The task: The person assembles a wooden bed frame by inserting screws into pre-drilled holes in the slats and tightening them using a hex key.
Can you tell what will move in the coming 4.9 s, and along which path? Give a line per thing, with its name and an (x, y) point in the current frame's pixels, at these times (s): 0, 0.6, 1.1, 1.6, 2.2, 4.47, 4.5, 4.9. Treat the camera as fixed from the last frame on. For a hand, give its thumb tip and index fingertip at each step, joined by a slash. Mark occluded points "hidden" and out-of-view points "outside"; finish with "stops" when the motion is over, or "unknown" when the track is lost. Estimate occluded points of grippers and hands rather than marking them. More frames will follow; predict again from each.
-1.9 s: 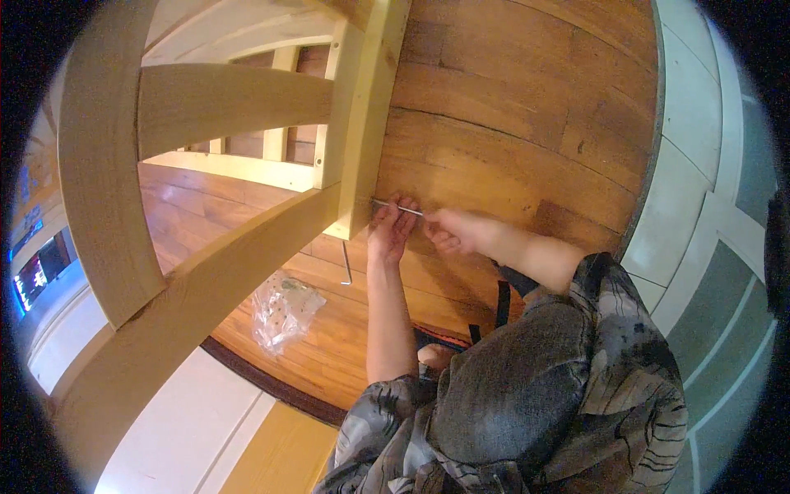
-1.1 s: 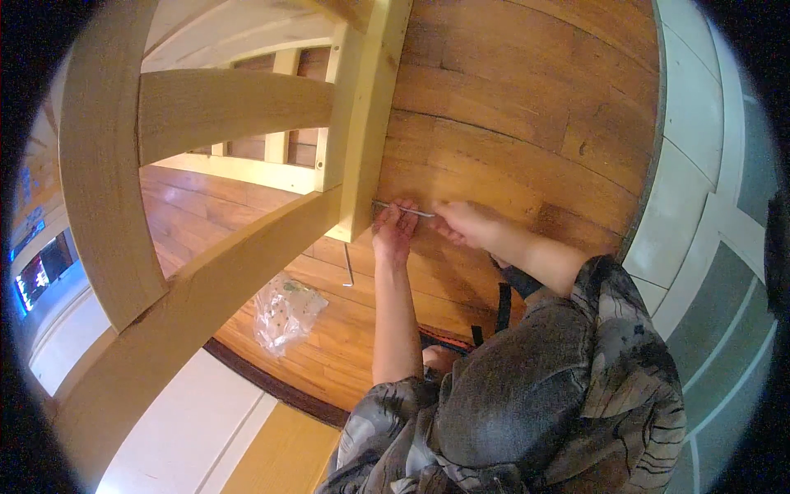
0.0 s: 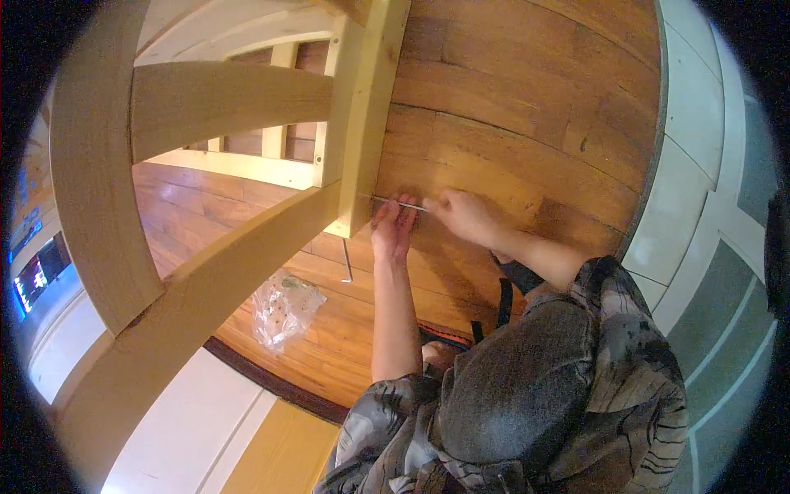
right hand: (433, 200)/(443, 209) (425, 215)/(437, 215) (435, 204)/(437, 217) (429, 211)/(442, 214) (429, 214)/(435, 211) (428, 208)/(436, 213) (427, 211)/(438, 208) (425, 220)/(439, 209)

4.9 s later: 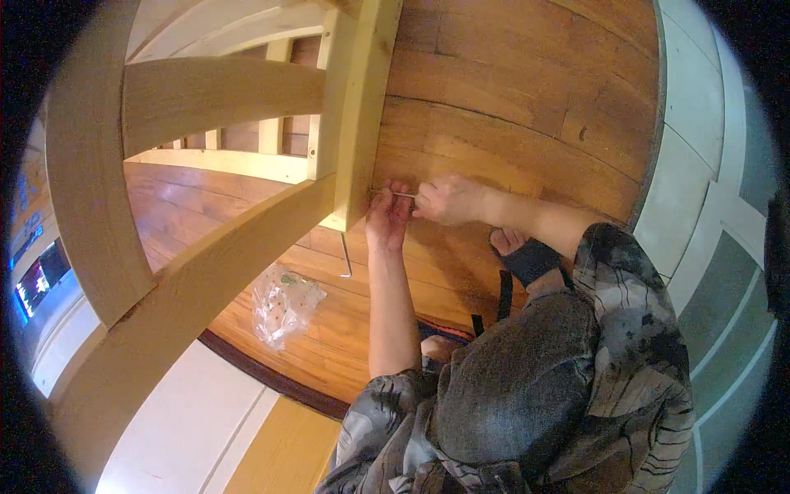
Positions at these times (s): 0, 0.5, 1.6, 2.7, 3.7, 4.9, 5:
silver hex key: (400, 194) (397, 199) (403, 200) (404, 202) hidden (312, 241) (312, 241)
clear plastic bag of screws: (286, 304) (286, 304) (286, 304) (286, 304) (286, 304) (277, 326) (286, 313)
left hand: (384, 191)/(389, 183) (381, 193)/(386, 186) (383, 197)/(387, 188) (386, 196)/(390, 192) (317, 240)/(309, 239) (339, 295)/(331, 288) (344, 292)/(337, 284)
right hand: (419, 214)/(433, 203) (416, 214)/(429, 205) (424, 192)/(431, 205) (430, 190)/(432, 213) (442, 242)/(451, 255) (315, 328)/(309, 324) (324, 303)/(313, 303)

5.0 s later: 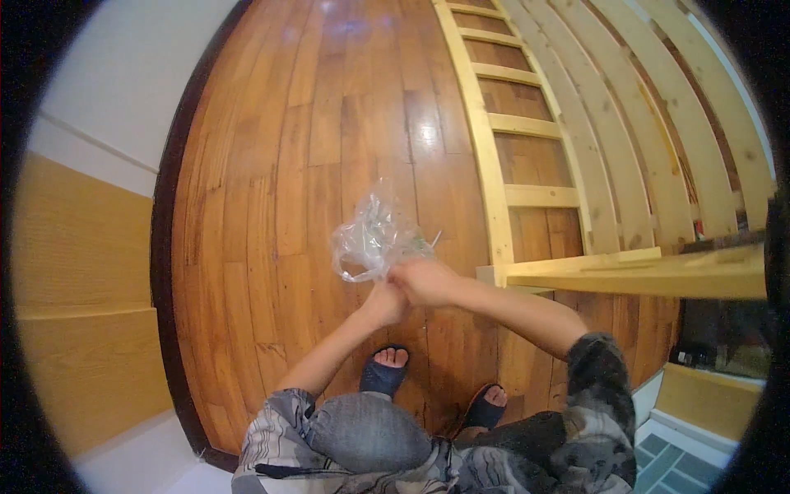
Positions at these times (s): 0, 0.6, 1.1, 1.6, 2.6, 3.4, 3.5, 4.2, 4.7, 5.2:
clear plastic bag of screws: (375, 240) (354, 233) (356, 222) (357, 227) (373, 228) (409, 251) stops
long metal screw: hidden hidden hidden hidden hidden (576, 285) (580, 282) (565, 269) (562, 271) (554, 268)
left hand: (408, 296)/(412, 287) (356, 243)/(341, 223) (334, 240)/(337, 224) (340, 243)/(339, 234) (333, 228)/(334, 207) (465, 329)/(473, 327) (468, 337)/(474, 335) (497, 347)/(504, 341) (491, 360)/(486, 351) (490, 363)/(489, 352)
right hand: (405, 286)/(394, 270) (375, 225)/(371, 218) (363, 230)/(355, 228) (357, 239)/(356, 235) (366, 243)/(361, 234) (581, 286)/(582, 283) (583, 281)/(584, 278) (565, 271)/(568, 270) (562, 274)/(567, 274) (554, 270)/(562, 272)

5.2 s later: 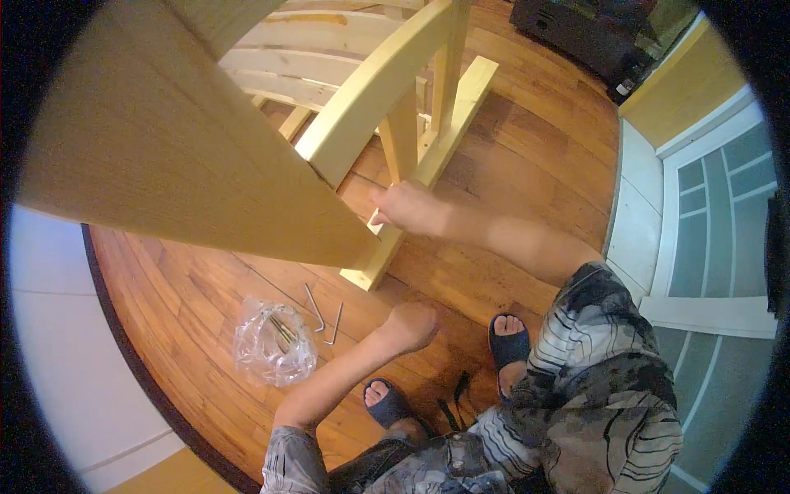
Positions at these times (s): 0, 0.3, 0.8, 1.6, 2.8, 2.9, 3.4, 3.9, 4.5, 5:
silver hex key: (337, 325) (337, 325) (337, 325) (337, 325) (341, 313) (350, 306) (469, 219) (457, 187) (430, 116) (449, 123)
left hand: (435, 327)/(426, 320) (434, 325)/(427, 322) (439, 330)/(437, 317) (428, 335)/(426, 323) (341, 326)/(332, 321) (351, 327)/(342, 323) (428, 221)/(434, 224) (427, 208)/(435, 210) (444, 209)/(446, 205) (420, 122)/(437, 113)
right hand: (379, 216)/(388, 208) (403, 223)/(409, 218) (430, 126)/(432, 129) (413, 138)/(419, 144) (498, 259)/(499, 255) (497, 277)/(498, 273) (463, 250)/(462, 227) (472, 179)/(471, 172) (433, 109)/(436, 108) (429, 104)/(430, 106)

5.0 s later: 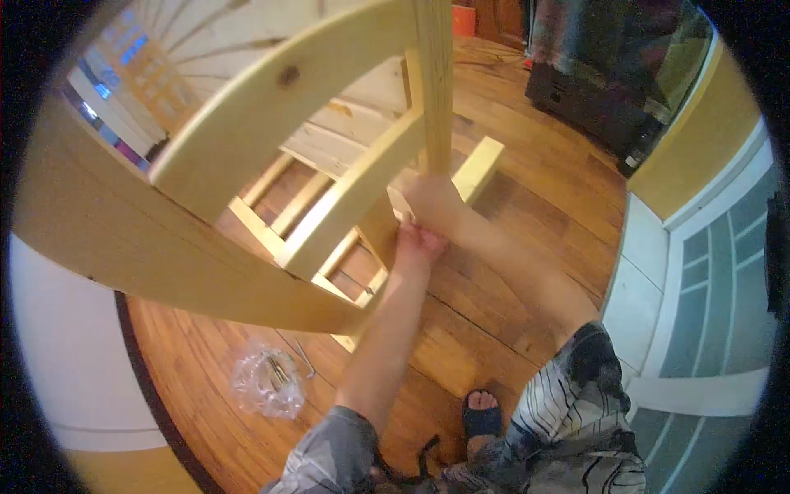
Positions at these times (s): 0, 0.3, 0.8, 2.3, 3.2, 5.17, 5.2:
silver hex key: (412, 219) (401, 218) (384, 216) hidden hidden hidden hidden
left hand: (396, 209)/(412, 201) (383, 208)/(392, 197) (385, 214)/(385, 210) (393, 200)/(400, 193) (428, 204)/(429, 206) (430, 200)/(427, 200) (427, 201)/(425, 201)
right hand: (400, 196)/(402, 198) (390, 206)/(387, 204) (388, 206)/(393, 200) (406, 199)/(399, 193) (383, 188)/(379, 180) (402, 195)/(394, 184) (409, 197)/(399, 186)

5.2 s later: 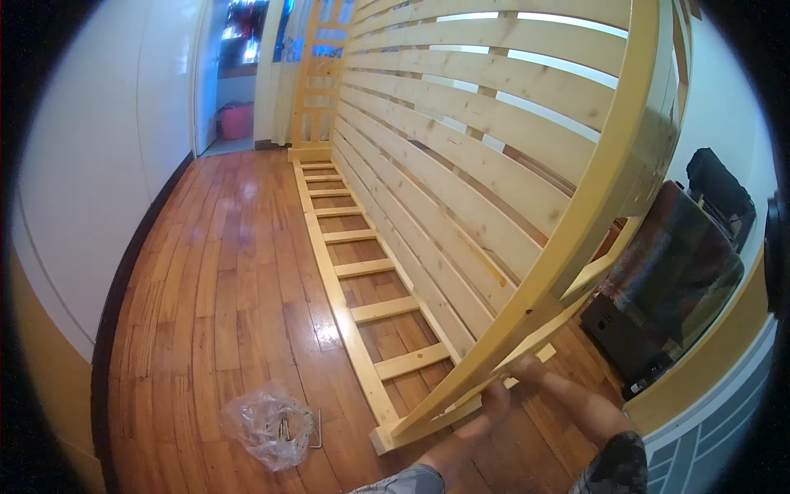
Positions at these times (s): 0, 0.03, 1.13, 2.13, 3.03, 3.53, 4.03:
left hand: (514, 374)/(509, 373) (512, 374)/(507, 373) (497, 384)/(491, 379) (507, 384)/(504, 379) (498, 380)/(499, 369) (490, 380)/(487, 369) (491, 378)/(501, 368)
right hand: (504, 362)/(500, 352) (505, 366)/(501, 354) (513, 364)/(504, 352) (505, 372)/(497, 363) (494, 367)/(496, 367) (500, 377)/(503, 374) (497, 368)/(495, 367)

